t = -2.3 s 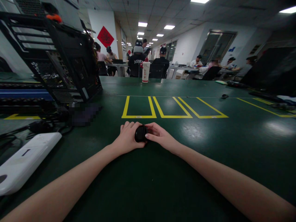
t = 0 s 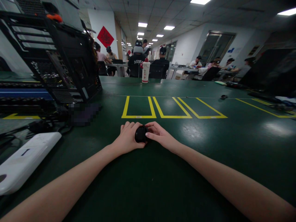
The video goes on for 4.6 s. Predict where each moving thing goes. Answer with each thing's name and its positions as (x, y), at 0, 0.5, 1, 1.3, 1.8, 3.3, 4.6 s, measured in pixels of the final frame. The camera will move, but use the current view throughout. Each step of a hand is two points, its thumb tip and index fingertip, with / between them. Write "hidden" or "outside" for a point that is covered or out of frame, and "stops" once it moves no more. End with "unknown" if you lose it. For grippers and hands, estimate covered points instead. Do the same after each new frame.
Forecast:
right hand: (147, 135)/(145, 128) (147, 134)/(146, 128) (147, 136)/(147, 130) (147, 138)/(145, 129) (151, 135)/(150, 124) (147, 135)/(143, 132) (146, 134)/(145, 131)

